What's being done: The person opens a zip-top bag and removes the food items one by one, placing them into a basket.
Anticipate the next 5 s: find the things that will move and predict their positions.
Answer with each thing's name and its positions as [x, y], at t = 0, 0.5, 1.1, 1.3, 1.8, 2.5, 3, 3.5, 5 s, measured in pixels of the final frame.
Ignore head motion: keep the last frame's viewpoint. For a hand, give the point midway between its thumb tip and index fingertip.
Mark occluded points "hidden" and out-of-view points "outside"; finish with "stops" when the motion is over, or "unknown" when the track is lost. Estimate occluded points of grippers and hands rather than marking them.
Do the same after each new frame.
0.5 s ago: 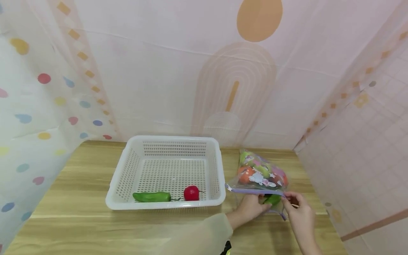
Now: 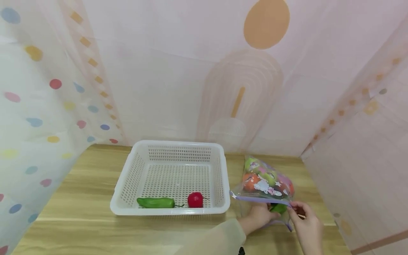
long green pepper: [279, 208] [278, 207] [278, 208] [279, 208] [278, 209] [275, 212] [268, 216] [263, 218] [202, 194]
left hand: [266, 205] [268, 205] [267, 207] [267, 207] [262, 206] [256, 218] [249, 219] [241, 219] [182, 195]

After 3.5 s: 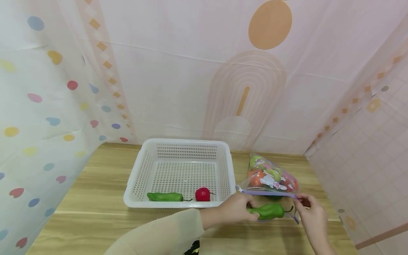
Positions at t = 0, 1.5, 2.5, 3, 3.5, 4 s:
long green pepper: [268, 211] [210, 188] [174, 186] [171, 186] [169, 187] [167, 188]
left hand: [246, 212] [191, 190] [159, 184] [155, 186] unknown

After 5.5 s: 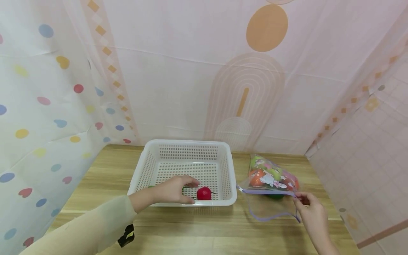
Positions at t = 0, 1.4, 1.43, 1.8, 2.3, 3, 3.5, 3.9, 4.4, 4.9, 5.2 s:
dark green lime: [275, 193] [275, 193] [275, 193] [275, 193] [275, 193] [273, 196] [274, 196] [275, 196] [274, 198] [272, 200] [273, 201]
left hand: [189, 191] [252, 206] [253, 207] [256, 206] [262, 202] [265, 196] [264, 191] [265, 192] [263, 196] stops
right hand: [284, 196] [282, 195] [282, 195] [282, 196] [280, 197] [279, 198] stops

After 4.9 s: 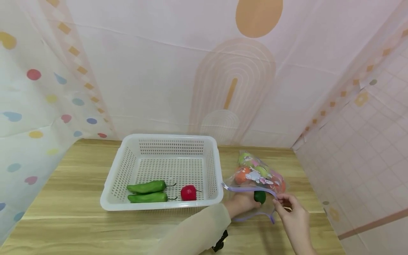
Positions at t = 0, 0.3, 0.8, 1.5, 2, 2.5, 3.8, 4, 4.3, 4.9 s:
dark green lime: [259, 196] [260, 198] [260, 200] [259, 206] [251, 203] [230, 190] [186, 176] [185, 177] [187, 180] [188, 183]
left hand: [249, 195] [250, 195] [250, 198] [249, 204] [242, 202] [220, 189] [177, 177] stops

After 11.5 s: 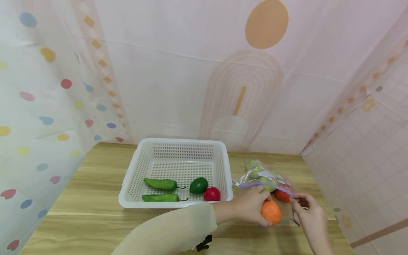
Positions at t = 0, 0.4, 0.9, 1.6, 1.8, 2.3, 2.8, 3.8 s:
orange: [271, 212] [263, 207] [244, 191] [211, 174] [204, 172] [188, 171] [186, 175] [185, 178]
left hand: [260, 213] [253, 208] [235, 192] [203, 176] [196, 173] [181, 171] stops

